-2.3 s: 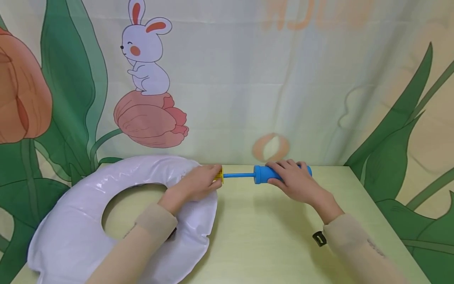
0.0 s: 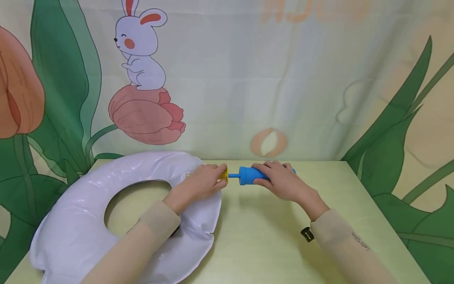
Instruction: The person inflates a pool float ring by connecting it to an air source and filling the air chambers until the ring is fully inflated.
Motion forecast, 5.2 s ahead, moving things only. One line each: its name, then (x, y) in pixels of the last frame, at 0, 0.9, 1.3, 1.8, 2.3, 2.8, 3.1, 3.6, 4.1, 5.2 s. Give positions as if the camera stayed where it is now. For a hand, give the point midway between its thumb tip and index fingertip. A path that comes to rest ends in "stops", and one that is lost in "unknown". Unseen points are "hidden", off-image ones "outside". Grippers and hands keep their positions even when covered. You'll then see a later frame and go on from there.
white inflatable pool ring: (128, 219) (118, 219) (130, 218) (120, 218) (115, 218) (131, 218) (128, 218) (113, 218) (124, 220) (119, 219)
blue hand pump with yellow nozzle: (253, 176) (260, 176) (249, 178) (261, 175) (266, 173) (249, 175) (252, 175) (268, 170) (258, 174) (272, 176)
left hand: (219, 174) (213, 175) (223, 176) (212, 174) (209, 173) (223, 175) (219, 175) (208, 173) (216, 174) (210, 178)
right hand: (246, 171) (255, 171) (241, 172) (257, 171) (263, 169) (241, 171) (245, 171) (267, 168) (252, 170) (270, 172)

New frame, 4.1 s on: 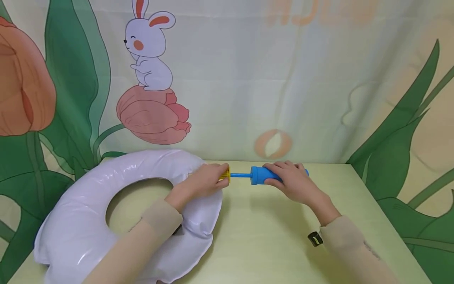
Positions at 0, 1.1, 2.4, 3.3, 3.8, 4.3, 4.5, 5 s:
blue hand pump with yellow nozzle: (262, 175) (275, 177) (265, 184) (256, 183) (256, 181) (275, 179) (273, 179) (252, 179)
right hand: (256, 171) (274, 173) (258, 178) (247, 177) (249, 177) (272, 176) (270, 175) (244, 174)

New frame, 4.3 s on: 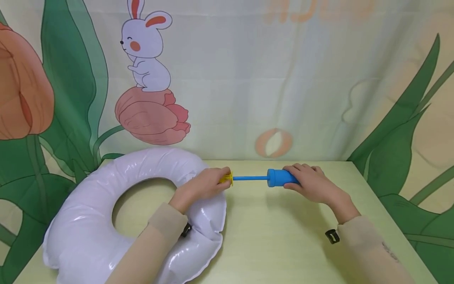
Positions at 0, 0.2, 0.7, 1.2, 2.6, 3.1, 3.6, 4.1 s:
blue hand pump with yellow nozzle: (275, 177) (274, 178) (253, 178) (262, 179) (256, 182) (279, 183) (272, 181) (250, 180)
right hand: (272, 175) (271, 173) (244, 173) (257, 175) (248, 177) (275, 178) (267, 176) (242, 175)

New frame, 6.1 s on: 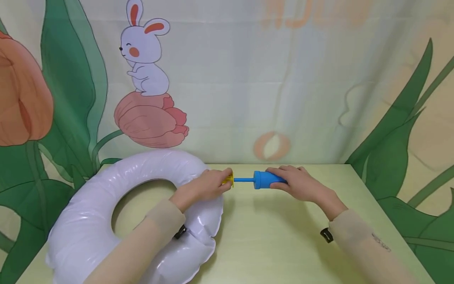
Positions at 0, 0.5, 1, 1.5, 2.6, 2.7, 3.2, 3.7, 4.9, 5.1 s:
blue hand pump with yellow nozzle: (264, 180) (281, 181) (265, 180) (251, 181) (262, 174) (260, 173) (254, 177) (281, 176) (262, 178) (273, 180)
right hand: (260, 175) (278, 175) (260, 175) (243, 175) (257, 170) (254, 169) (248, 173) (279, 172) (258, 174) (270, 175)

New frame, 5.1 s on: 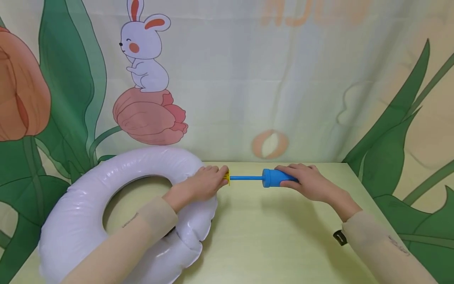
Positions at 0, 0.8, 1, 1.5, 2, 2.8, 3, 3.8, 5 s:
white inflatable pool ring: (128, 216) (127, 215) (129, 214) (127, 215) (119, 215) (128, 214) (128, 215) (121, 215) (125, 214)
blue hand pump with yellow nozzle: (271, 177) (259, 175) (251, 174) (257, 174) (272, 169) (249, 174) (249, 177) (273, 173) (266, 176)
right hand: (268, 173) (254, 171) (245, 170) (252, 170) (271, 166) (240, 170) (244, 172) (271, 169) (264, 172)

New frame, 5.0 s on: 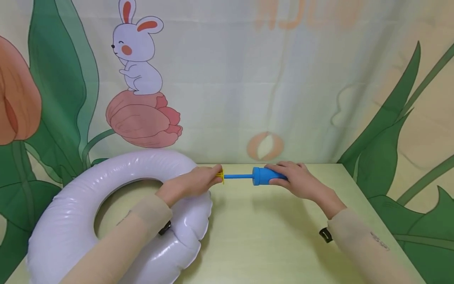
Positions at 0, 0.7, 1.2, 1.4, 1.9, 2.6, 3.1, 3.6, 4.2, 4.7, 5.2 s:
white inflatable pool ring: (120, 219) (116, 218) (124, 217) (123, 219) (113, 220) (122, 215) (118, 218) (107, 218) (122, 220) (116, 220) (107, 220)
blue hand pump with yellow nozzle: (262, 176) (260, 175) (244, 174) (249, 174) (268, 174) (244, 175) (249, 175) (266, 172) (250, 171) (254, 176) (267, 172)
right hand: (259, 172) (257, 171) (237, 171) (243, 170) (268, 168) (238, 170) (244, 172) (266, 169) (242, 169) (250, 173) (265, 170)

